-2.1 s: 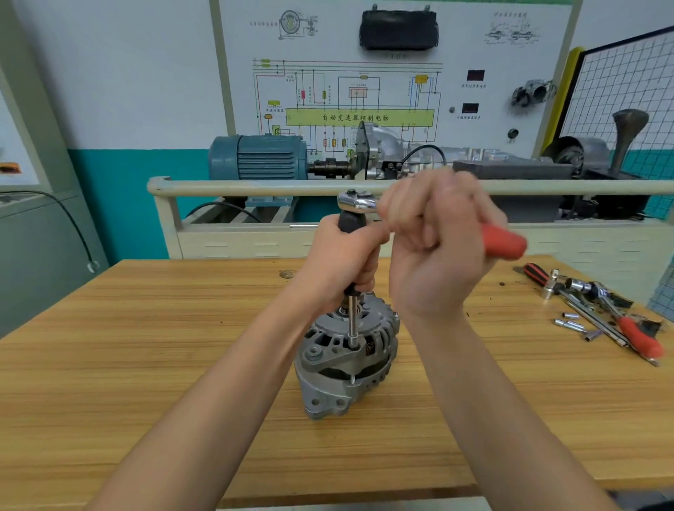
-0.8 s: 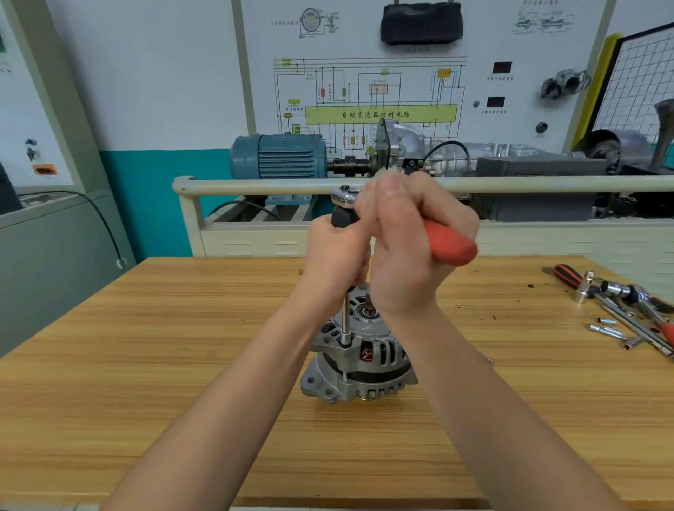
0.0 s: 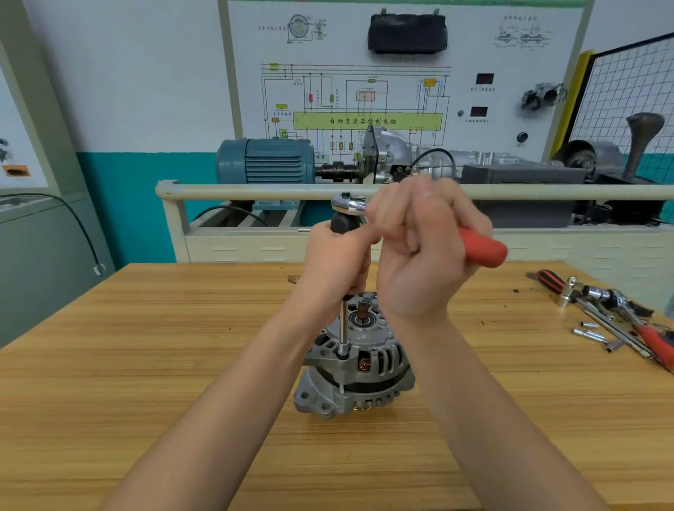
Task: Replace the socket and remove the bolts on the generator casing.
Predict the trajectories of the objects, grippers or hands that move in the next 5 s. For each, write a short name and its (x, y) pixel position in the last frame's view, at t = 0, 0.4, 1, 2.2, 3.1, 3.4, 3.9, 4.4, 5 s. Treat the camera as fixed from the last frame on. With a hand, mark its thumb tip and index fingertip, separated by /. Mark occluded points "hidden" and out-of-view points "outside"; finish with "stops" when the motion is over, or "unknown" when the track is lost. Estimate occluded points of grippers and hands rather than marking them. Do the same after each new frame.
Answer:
red-handled ratchet wrench: (413, 224) (411, 201) (418, 224) (393, 199) (410, 206) (394, 224) (409, 205) (407, 205) (396, 229)
left hand: (374, 236)/(359, 249) (402, 245)/(374, 256) (376, 233)/(354, 246) (379, 236)/(341, 250) (367, 226)/(345, 240) (369, 218)/(348, 234) (378, 231)/(344, 250) (380, 240)/(355, 254) (369, 218)/(365, 233)
right hand: (405, 181)/(428, 237) (442, 163)/(463, 204) (409, 183)/(433, 238) (421, 164)/(439, 202) (432, 168)/(447, 212) (376, 180)/(385, 235) (434, 166)/(453, 210) (435, 159)/(453, 211) (370, 188)/(368, 243)

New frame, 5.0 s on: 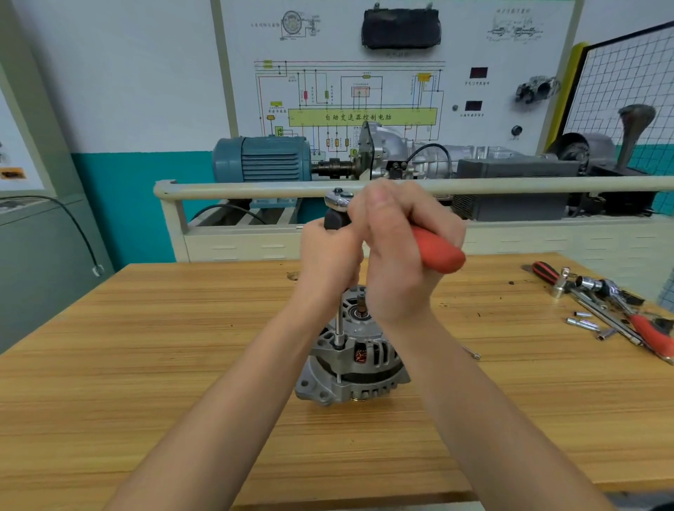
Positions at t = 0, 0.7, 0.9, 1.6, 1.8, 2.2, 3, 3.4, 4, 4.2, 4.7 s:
red-handled ratchet wrench: (392, 224) (412, 212) (403, 217) (407, 221) (412, 205) (395, 198) (386, 195) (389, 215) (399, 205) (385, 218) (396, 197)
left hand: (366, 214)/(362, 229) (369, 224)/(347, 238) (361, 224)/(340, 237) (374, 226)/(347, 239) (373, 234)/(349, 242) (373, 232)/(340, 245) (375, 233)/(336, 246) (359, 222)/(336, 234) (359, 225)/(335, 237) (352, 222)/(333, 235) (376, 230)/(338, 245)
right hand: (367, 187)/(366, 239) (423, 171)/(437, 227) (396, 183)/(418, 236) (396, 186)/(416, 235) (425, 161)/(444, 217) (425, 162)/(439, 202) (410, 158)/(430, 194) (380, 177)/(400, 230) (414, 165)/(427, 217) (375, 183)/(396, 231) (424, 161)/(437, 201)

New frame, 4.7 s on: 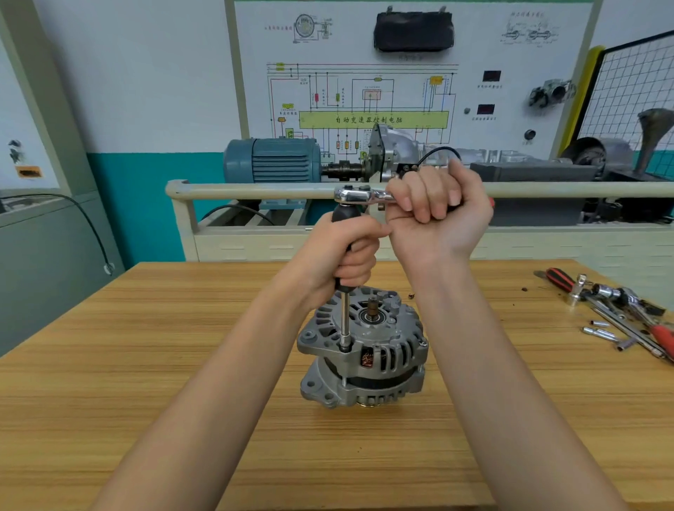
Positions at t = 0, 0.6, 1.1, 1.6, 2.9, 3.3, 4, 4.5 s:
red-handled ratchet wrench: (412, 198) (407, 196) (409, 213) (396, 191) (398, 217) (394, 192) (407, 206) (404, 200)
black-handled socket driver: (345, 275) (341, 275) (336, 273) (340, 272) (334, 271) (336, 272) (333, 271) (332, 268)
left hand: (390, 232)/(352, 246) (380, 232)/(354, 244) (366, 226)/(344, 236) (388, 226)/(362, 239) (355, 226)/(340, 232) (375, 229)/(354, 239) (364, 223)/(341, 233) (360, 224)/(339, 232)
right hand: (441, 161)/(455, 203) (435, 157)/(452, 202) (405, 174)/(416, 228) (421, 160)/(440, 195) (389, 180)/(403, 233) (419, 162)/(437, 200) (410, 163)/(426, 220) (420, 161)/(433, 209)

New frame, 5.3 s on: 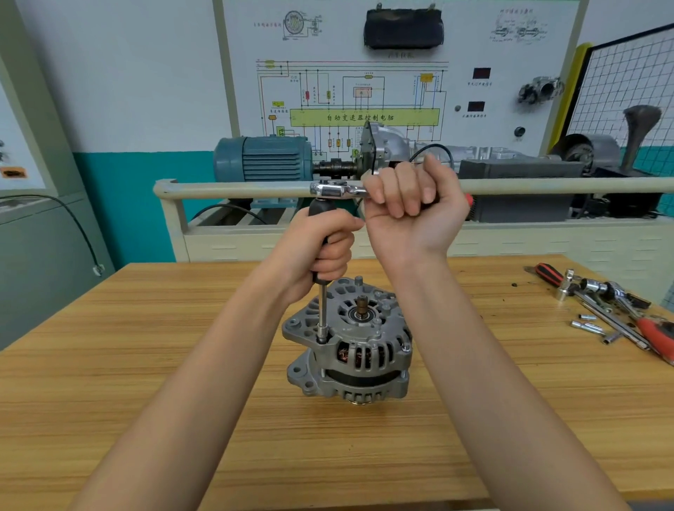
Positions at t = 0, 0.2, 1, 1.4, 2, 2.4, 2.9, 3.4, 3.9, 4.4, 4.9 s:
red-handled ratchet wrench: (390, 194) (382, 210) (388, 205) (382, 196) (362, 220) (379, 189) (360, 223) (381, 190) (373, 212) (385, 196) (378, 201)
left hand: (360, 225)/(325, 237) (345, 210)/(332, 229) (346, 219)/(327, 231) (354, 228)/(330, 241) (350, 204)/(340, 225) (365, 226)/(344, 237) (334, 214)/(337, 228) (365, 219)/(326, 238) (345, 219)/(337, 226) (351, 220)/(325, 229) (350, 215)/(330, 232)
right hand: (415, 159)/(430, 202) (372, 176)/(382, 223) (388, 167)/(402, 217) (403, 154)/(420, 205) (340, 188)/(342, 235) (409, 159)/(423, 199) (336, 192)/(331, 239) (410, 155)/(425, 196) (358, 173)/(366, 212) (407, 157)/(421, 205) (390, 155)/(404, 212)

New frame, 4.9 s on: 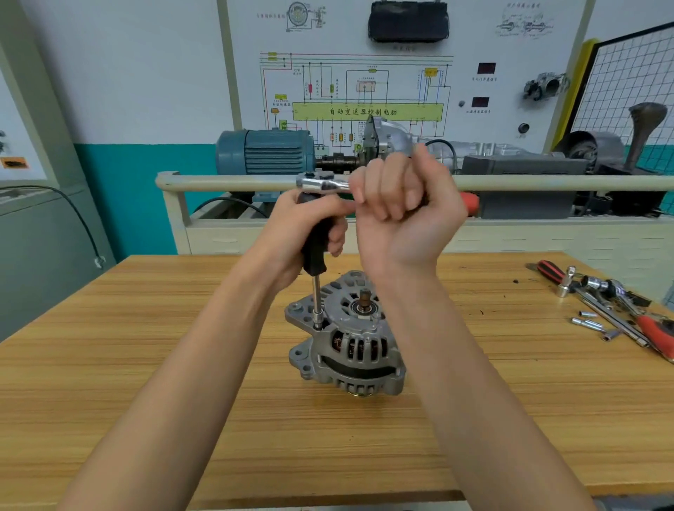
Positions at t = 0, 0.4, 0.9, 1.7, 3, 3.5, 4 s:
red-handled ratchet wrench: (384, 192) (389, 193) (380, 184) (381, 182) hidden (372, 178) (351, 204)
left hand: (355, 207)/(335, 224) (348, 207)/(324, 215) (358, 212)/(337, 217) (355, 212)/(331, 217) (333, 201)/(328, 209) (358, 222)/(325, 232) (330, 191)/(326, 210)
right hand: (397, 146)/(410, 204) (406, 154)/(419, 203) (403, 145)/(419, 191) (393, 139)/(409, 191) unknown

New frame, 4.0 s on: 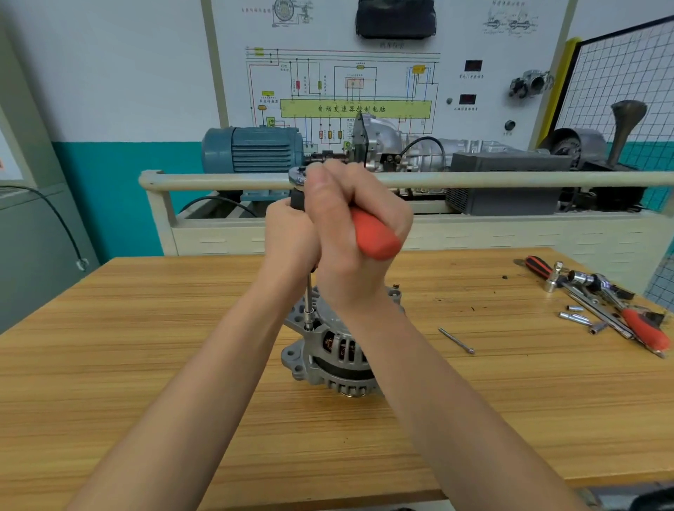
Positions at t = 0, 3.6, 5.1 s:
red-handled ratchet wrench: (342, 203) (347, 194) (368, 191)
left hand: (320, 190)/(316, 209) (334, 202)/(316, 214) (335, 207)/(318, 216)
right hand: (310, 165)/(315, 203) (325, 148)/(340, 193) (361, 142)/(367, 192)

